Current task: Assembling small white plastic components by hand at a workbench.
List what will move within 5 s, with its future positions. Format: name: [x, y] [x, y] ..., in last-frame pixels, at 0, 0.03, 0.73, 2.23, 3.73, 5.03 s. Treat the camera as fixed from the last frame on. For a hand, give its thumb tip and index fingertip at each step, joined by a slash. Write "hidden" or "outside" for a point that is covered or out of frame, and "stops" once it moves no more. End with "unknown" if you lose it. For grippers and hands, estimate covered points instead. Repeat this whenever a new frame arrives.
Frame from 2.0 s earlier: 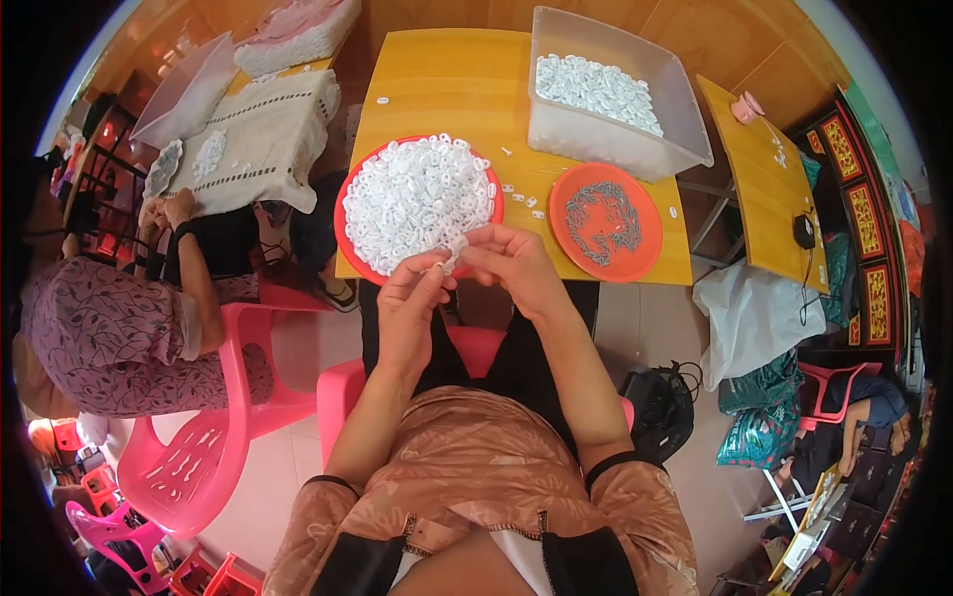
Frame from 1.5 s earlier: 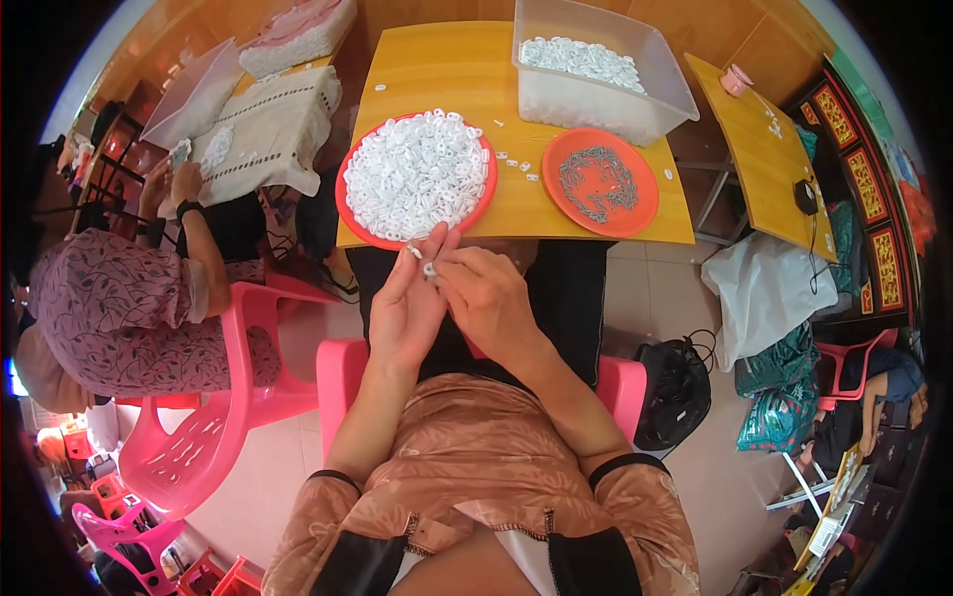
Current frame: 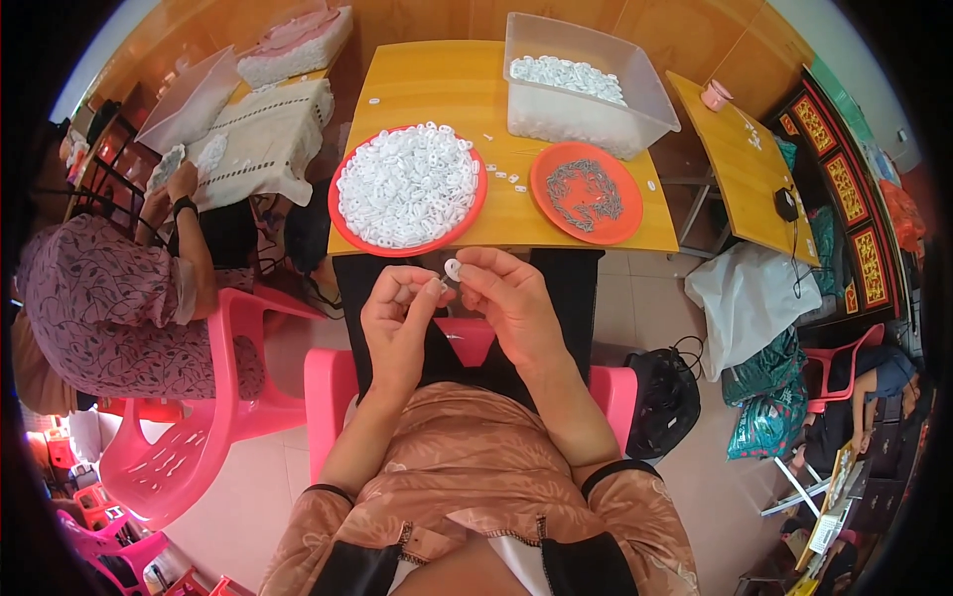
small white plastic clip half: [453, 268] [453, 268] [449, 271] [445, 288] [438, 285] [433, 278]
left hand: [437, 284]/[436, 278] [437, 284]/[436, 278] [448, 284]/[442, 277] [451, 299]/[464, 275] [420, 284]/[453, 269] [439, 284]/[450, 262]
right hand: [473, 270]/[464, 257] [474, 270]/[465, 256] [467, 277]/[460, 261] [462, 288]/[451, 302] [434, 306]/[448, 289] [455, 278]/[447, 309]

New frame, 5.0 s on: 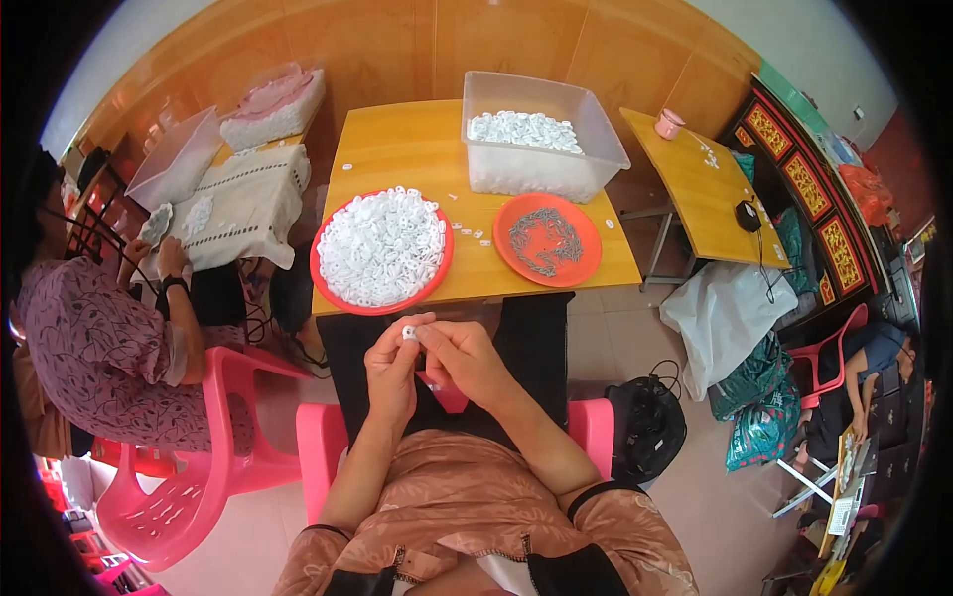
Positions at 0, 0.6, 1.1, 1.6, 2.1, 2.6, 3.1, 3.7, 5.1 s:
left hand: [415, 336]/[424, 316] outside outside outside [376, 338]/[377, 329] [423, 312]/[427, 300] stops
right hand: [429, 330]/[424, 358] [478, 177]/[479, 186] [447, 235]/[436, 239] [438, 241]/[435, 242] [424, 245]/[430, 246] [441, 312]/[440, 315] [550, 240]/[548, 238] [555, 240]/[548, 237] [549, 237]/[549, 239]

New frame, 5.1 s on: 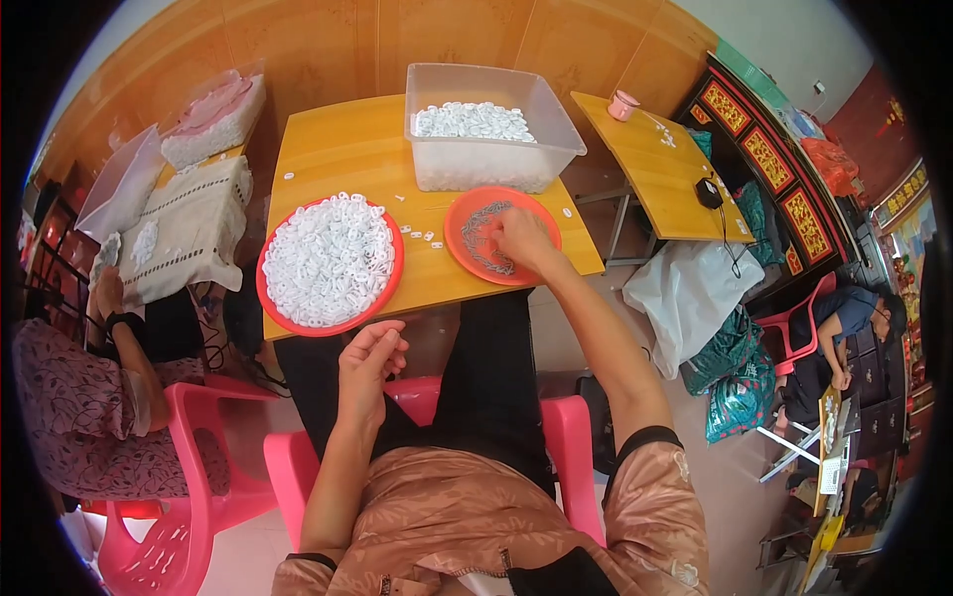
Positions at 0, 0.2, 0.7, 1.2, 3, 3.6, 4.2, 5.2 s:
small white plastic clip half: hidden hidden hidden hidden hidden hidden [337, 323] [362, 336]
right hand: [504, 232]/[504, 234] [498, 234]/[497, 236] [494, 242]/[499, 239] [495, 236]/[502, 234] [508, 234]/[506, 241] [414, 294]/[409, 281] [397, 314]/[390, 314] [394, 338]/[384, 334]

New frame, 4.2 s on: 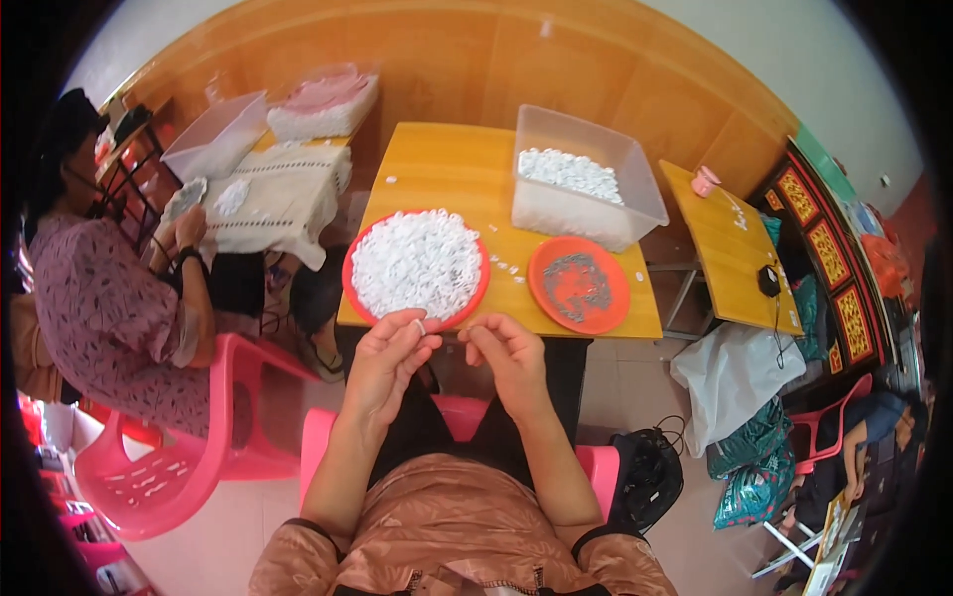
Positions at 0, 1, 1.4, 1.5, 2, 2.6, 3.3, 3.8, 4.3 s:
small white plastic clip half: [418, 325] [440, 342] [436, 341] [442, 345] [446, 353] [451, 356] [455, 357] [447, 348] [455, 352]
small metal spring: [453, 337] [447, 346] [447, 345] [448, 349] [450, 356] [454, 357] [457, 358] [452, 351] hidden
left hand: [415, 325]/[423, 310] [440, 346]/[440, 339] [437, 346]/[441, 331] [442, 350]/[447, 333] [447, 357]/[452, 338] [450, 357]/[457, 340] [452, 359]/[458, 342] [449, 354]/[452, 336] [451, 356]/[455, 344]
right hand: [478, 331]/[471, 330] [470, 352]/[461, 345] [470, 348]/[465, 341] [468, 350]/[464, 344] stops

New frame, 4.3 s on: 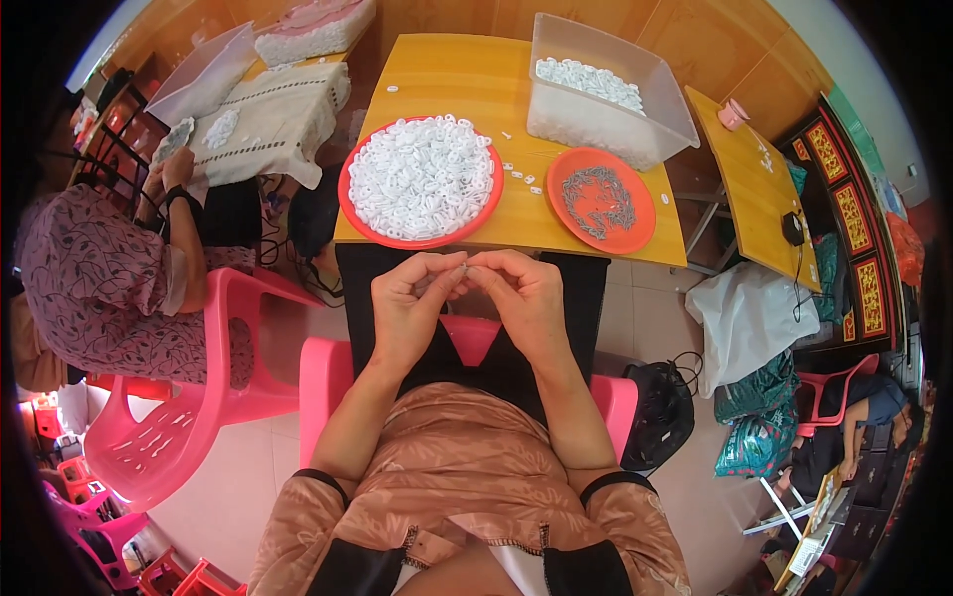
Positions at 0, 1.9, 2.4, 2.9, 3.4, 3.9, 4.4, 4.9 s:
small white plastic clip half: [465, 267] [423, 240] [442, 255] [445, 260] [445, 259] [453, 262] [458, 266] [450, 281]
small white plastic clip half: hidden [438, 245] [464, 259] [467, 251] [464, 252] [460, 254] [463, 260] [456, 277]
left hand: [460, 271]/[465, 257] [415, 244]/[422, 231] [436, 257]/[445, 245] [443, 262]/[447, 249] [445, 261]/[447, 249] [449, 266]/[448, 250] [456, 270]/[451, 263] [455, 286]/[474, 263]
right hand: [481, 270]/[475, 266] [456, 245]/[443, 231] [473, 266]/[461, 250] [482, 255]/[470, 237] unknown

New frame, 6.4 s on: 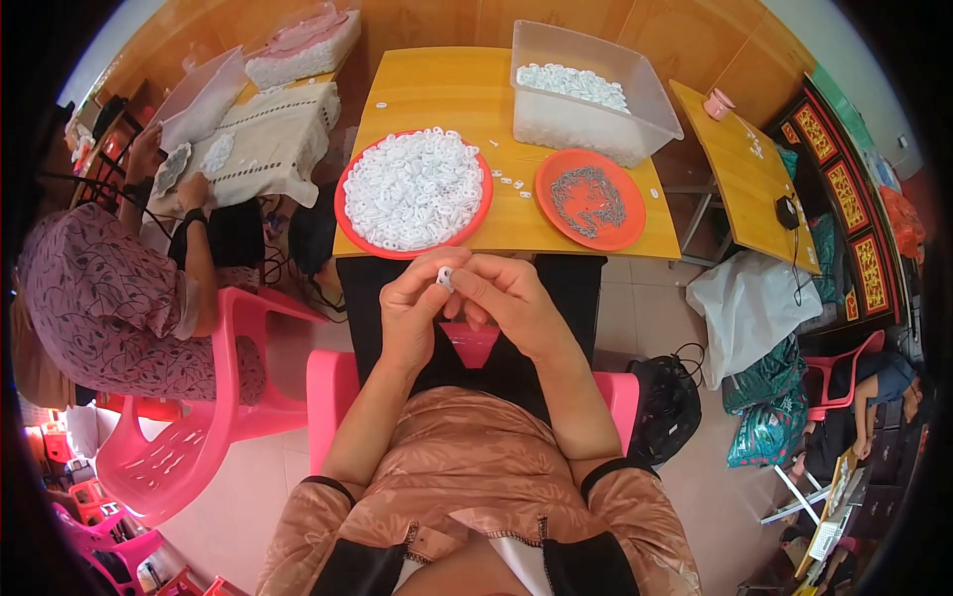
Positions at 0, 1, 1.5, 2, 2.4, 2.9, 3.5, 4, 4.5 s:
left hand: [446, 286]/[459, 262] [433, 283]/[454, 254] [433, 281]/[460, 259] [427, 278]/[456, 261] [448, 274]/[460, 250] [447, 273]/[458, 252] [412, 251]/[426, 236] [414, 251]/[417, 243] [416, 251]/[419, 242]
right hand: [464, 275]/[456, 296] [447, 295]/[465, 286] [447, 296]/[464, 287] [443, 294]/[455, 279] [463, 269]/[458, 287] [464, 269]/[457, 299] [566, 98]/[553, 113] [459, 185]/[468, 182] [526, 168]/[528, 168]

